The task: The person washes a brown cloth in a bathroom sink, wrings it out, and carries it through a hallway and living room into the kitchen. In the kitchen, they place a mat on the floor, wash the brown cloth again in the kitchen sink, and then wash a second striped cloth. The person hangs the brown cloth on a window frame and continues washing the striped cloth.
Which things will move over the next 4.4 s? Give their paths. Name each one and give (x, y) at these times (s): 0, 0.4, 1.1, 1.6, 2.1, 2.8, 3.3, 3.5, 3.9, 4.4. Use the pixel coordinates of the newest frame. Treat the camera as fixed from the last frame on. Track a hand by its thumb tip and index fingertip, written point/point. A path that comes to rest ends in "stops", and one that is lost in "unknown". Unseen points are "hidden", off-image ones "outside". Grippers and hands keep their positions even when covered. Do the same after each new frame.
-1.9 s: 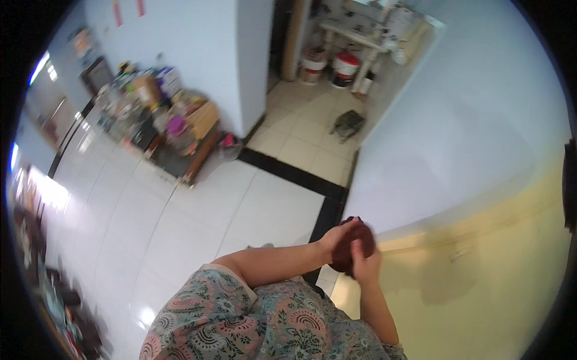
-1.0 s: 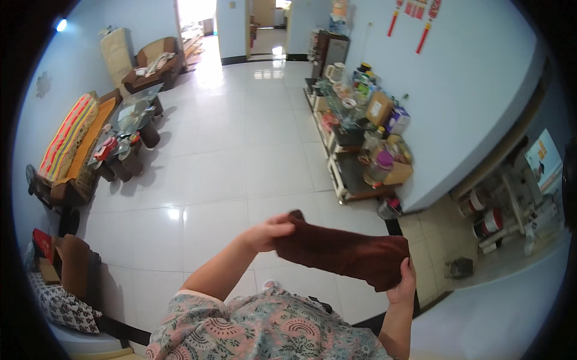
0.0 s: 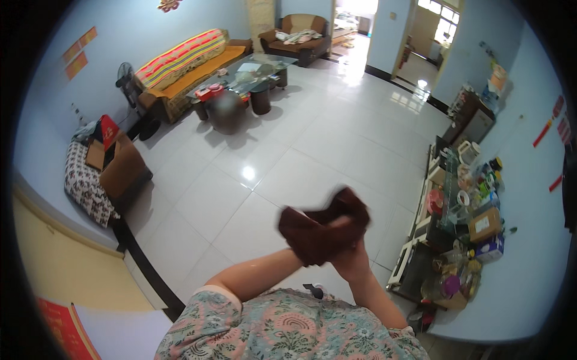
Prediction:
brown cloth: (323, 234) (345, 222) (286, 145) (319, 111) (363, 80) (367, 63) (391, 57) (403, 63) (410, 57) (426, 63)
left hand: (356, 231)/(358, 217) (360, 224)/(363, 205) (282, 156)/(285, 149) (318, 114)/(323, 115) (360, 79)/(364, 74) (360, 63)/(363, 63) (393, 54)/(395, 56) (402, 55)/(404, 58) (403, 56)/(406, 61) (427, 61)/(428, 62)
right hand: (361, 230)/(341, 220) (374, 190)/(358, 185) (291, 134)/(287, 131) (331, 100)/(333, 95) (374, 84)/(373, 85) (375, 59)/(373, 62) (403, 73)/(399, 74) (410, 67)/(406, 69) (410, 57)/(412, 57) (428, 62)/(429, 64)

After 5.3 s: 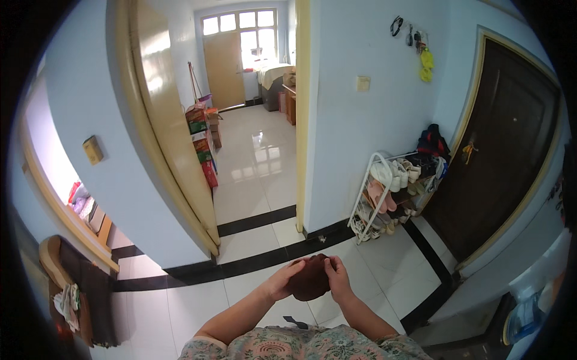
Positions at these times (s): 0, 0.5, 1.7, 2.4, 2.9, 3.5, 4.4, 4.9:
brown cloth: (309, 278) (302, 211) (274, 132) (337, 111) (338, 104) (252, 109) (284, 94) (301, 87)
left hand: (302, 262)/(315, 262) (298, 203)/(301, 204) (269, 122)/(276, 125) (338, 101)/(342, 100) (337, 95)/(341, 94) (246, 107)/(252, 106) (282, 90)/(288, 91) (303, 80)/(309, 82)
right hand: (326, 260)/(323, 261) (314, 197)/(311, 199) (286, 131)/(289, 129) (352, 100)/(358, 93) (349, 91)/(356, 84) (245, 110)/(248, 109) (303, 81)/(305, 80) (332, 66)/(343, 65)

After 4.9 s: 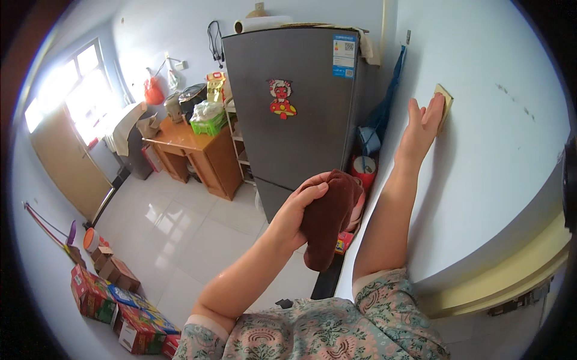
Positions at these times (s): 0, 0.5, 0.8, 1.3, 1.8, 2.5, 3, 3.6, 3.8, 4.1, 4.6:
brown cloth: (328, 216) (236, 214) (164, 241) (121, 234) (100, 189) (93, 171) (90, 164) (89, 155) (89, 150) stops
left hand: (321, 186)/(332, 176) (204, 198)/(212, 192) (156, 237)/(167, 232) (113, 240)/(117, 240) (89, 197)/(92, 196) (93, 171)/(92, 167) (90, 156)/(92, 157) (89, 157)/(88, 154) (89, 155)/(89, 152) (89, 154)/(89, 152) (82, 152)/(82, 151)
right hand: (412, 100)/(438, 95) (250, 196)/(245, 193) (153, 247)/(153, 239) (118, 219)/(121, 221) (106, 180)/(104, 184) (95, 162)/(92, 167) (95, 155)/(91, 158) (91, 149)/(89, 153) (91, 146)/(89, 149) stops

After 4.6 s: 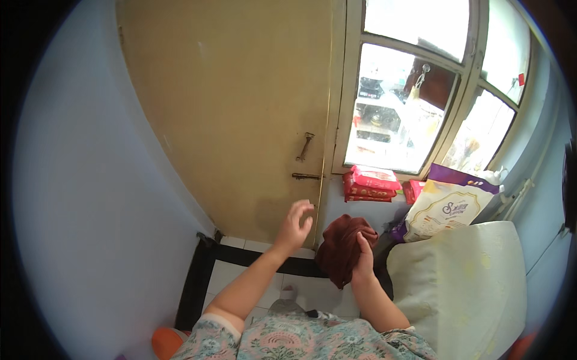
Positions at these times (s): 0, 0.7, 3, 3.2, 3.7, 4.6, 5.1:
brown cloth: (343, 247) (346, 226) (246, 209) (250, 189) (266, 154) (304, 127) (312, 116)
beige wooden door with metal handle and bolt: (239, 117) (245, 109) (239, 142) stops
left hand: (312, 219)/(312, 208) (308, 159)/(306, 159) (215, 174)/(223, 173) (222, 149)/(229, 149) (248, 116)/(252, 119) (295, 92)/(297, 96) (309, 82)/(312, 85)
right hand: (361, 234)/(345, 227) (362, 197)/(348, 195) (265, 179)/(261, 183) (272, 158)/(268, 162) (286, 131)/(284, 132) (312, 97)/(311, 100) (308, 85)/(311, 89)

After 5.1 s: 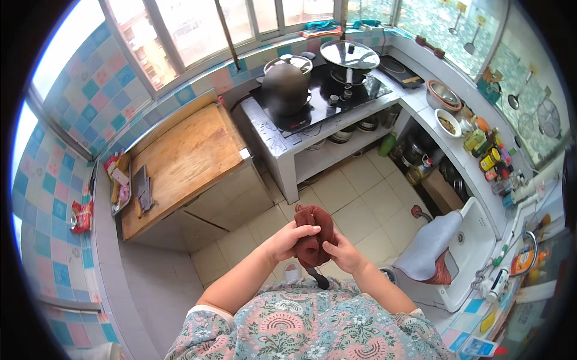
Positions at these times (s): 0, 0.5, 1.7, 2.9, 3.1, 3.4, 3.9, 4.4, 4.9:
brown cloth: (314, 234) (396, 252) (439, 287) stops
red striped mat with gray backing: (431, 250) (431, 250) (439, 257) (398, 163) (396, 163) (404, 166) (416, 172) (420, 168) (428, 198)
left hand: (317, 228)/(326, 223) (393, 226)/(396, 225) (430, 246)/(426, 245) (416, 139)/(416, 141) (408, 130)/(409, 133) (407, 135)/(407, 138) (425, 145)/(426, 150) (421, 104)/(430, 112) (400, 158)/(403, 164)
right hand: (324, 242)/(316, 224) (436, 262)/(435, 253) (427, 275)/(429, 274) (442, 248)/(440, 244) (426, 255)/(425, 252) (410, 262)/(409, 258) (408, 247)/(405, 246) (436, 233)/(425, 226) (449, 191)/(444, 187)

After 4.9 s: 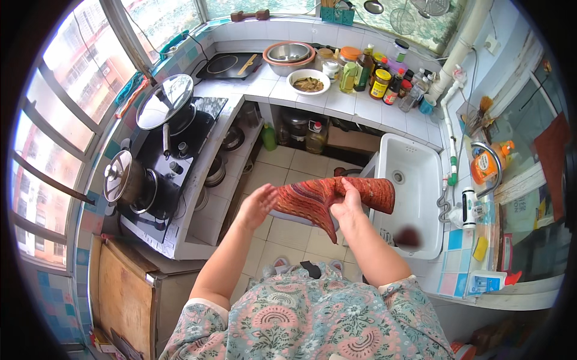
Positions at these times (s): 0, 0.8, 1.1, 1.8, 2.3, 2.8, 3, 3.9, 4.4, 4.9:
red striped mat with gray backing: (325, 198) (315, 173) (322, 190) (295, 231) (289, 230) (310, 179) (314, 184) (327, 177) stops
left hand: (264, 188)/(272, 187) (287, 195)/(308, 191) (276, 180)/(277, 178) (244, 213)/(246, 210) (236, 217)/(238, 218) (264, 166)/(266, 165) (268, 186)/(268, 184) (300, 221)/(301, 218) (291, 198)/(293, 199) (285, 180)/(287, 182)
right hand: (344, 177)/(335, 176) (351, 162)/(347, 162) (356, 186)/(353, 188) (358, 236)/(357, 235) (345, 224)/(344, 222) (369, 183)/(366, 181) (368, 204)/(365, 201) (373, 208)/(382, 192) (369, 218)/(382, 207) (371, 217)/(383, 206)

